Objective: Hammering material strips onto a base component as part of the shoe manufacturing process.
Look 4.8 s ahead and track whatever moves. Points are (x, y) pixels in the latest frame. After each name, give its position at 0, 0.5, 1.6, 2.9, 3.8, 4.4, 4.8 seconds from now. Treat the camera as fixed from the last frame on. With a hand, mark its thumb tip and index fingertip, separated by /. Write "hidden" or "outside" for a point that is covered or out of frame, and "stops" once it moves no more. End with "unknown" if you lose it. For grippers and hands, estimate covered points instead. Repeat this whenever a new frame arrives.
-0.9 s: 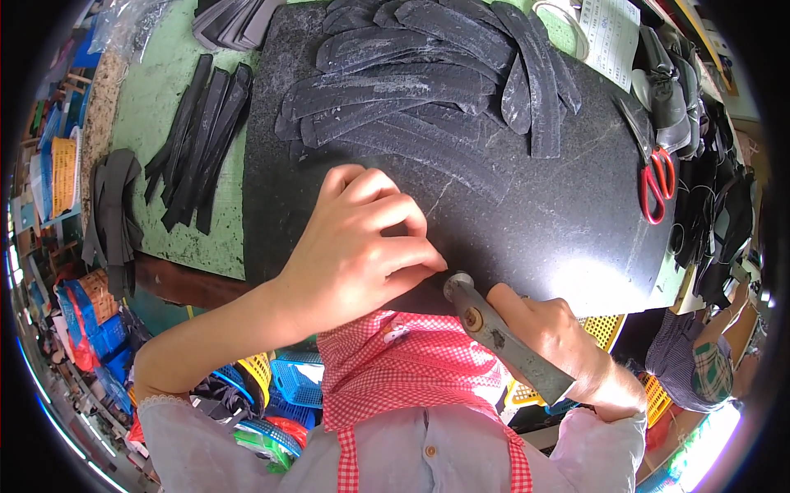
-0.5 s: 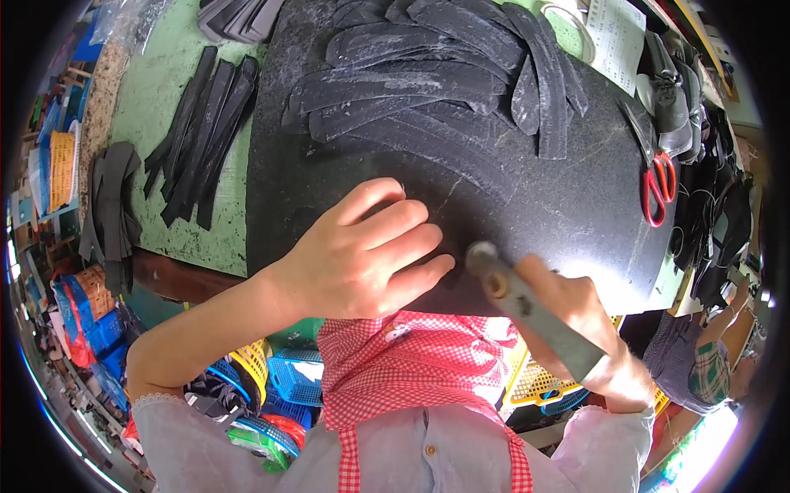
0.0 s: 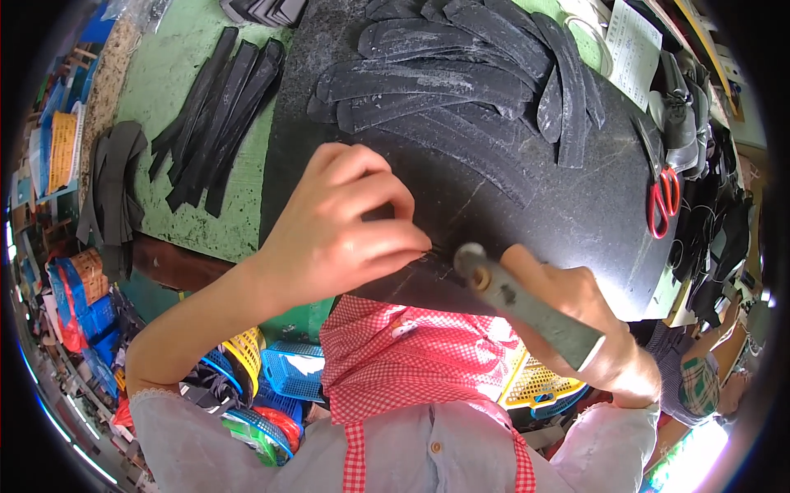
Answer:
metal cobbler's hammer: (520, 302) (491, 284) (419, 250) (473, 238) (419, 250) (459, 213) (531, 317)
black folded material strip: (427, 258) (396, 247) (332, 235) (359, 232) (357, 236) (386, 262) (418, 270)
left hand: (398, 259)/(422, 245) (370, 248)/(388, 230) (313, 236)/(316, 222) (342, 231)/(338, 219) (330, 244)/(332, 232) (393, 295)/(408, 272) (409, 265)/(427, 241)
right hand: (504, 302)/(509, 282) (470, 293)/(477, 266) (406, 261)/(396, 230) (420, 249)/(434, 234) (404, 255)/(398, 227) (424, 238)/(431, 220) (497, 318)/(516, 305)

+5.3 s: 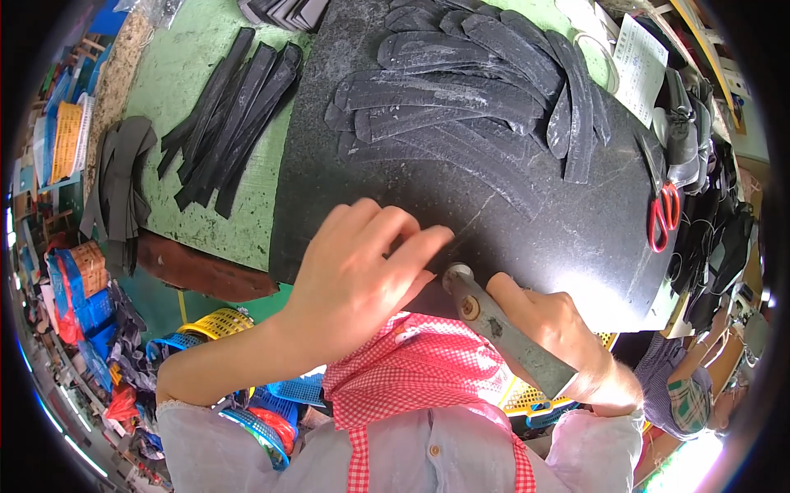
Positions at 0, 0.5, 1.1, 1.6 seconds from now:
metal cobbler's hammer: (501, 333) (528, 327) (490, 318) (464, 313)
black folded material strip: (428, 283) (428, 278) (420, 271) (396, 272)
left hand: (413, 283)/(437, 256) (409, 278)/(437, 263) (390, 268)/(405, 256) (370, 268)/(381, 260)
right hand: (490, 321)/(493, 305) (498, 317)/(508, 297) (493, 307)/(493, 280) (461, 310)/(466, 282)

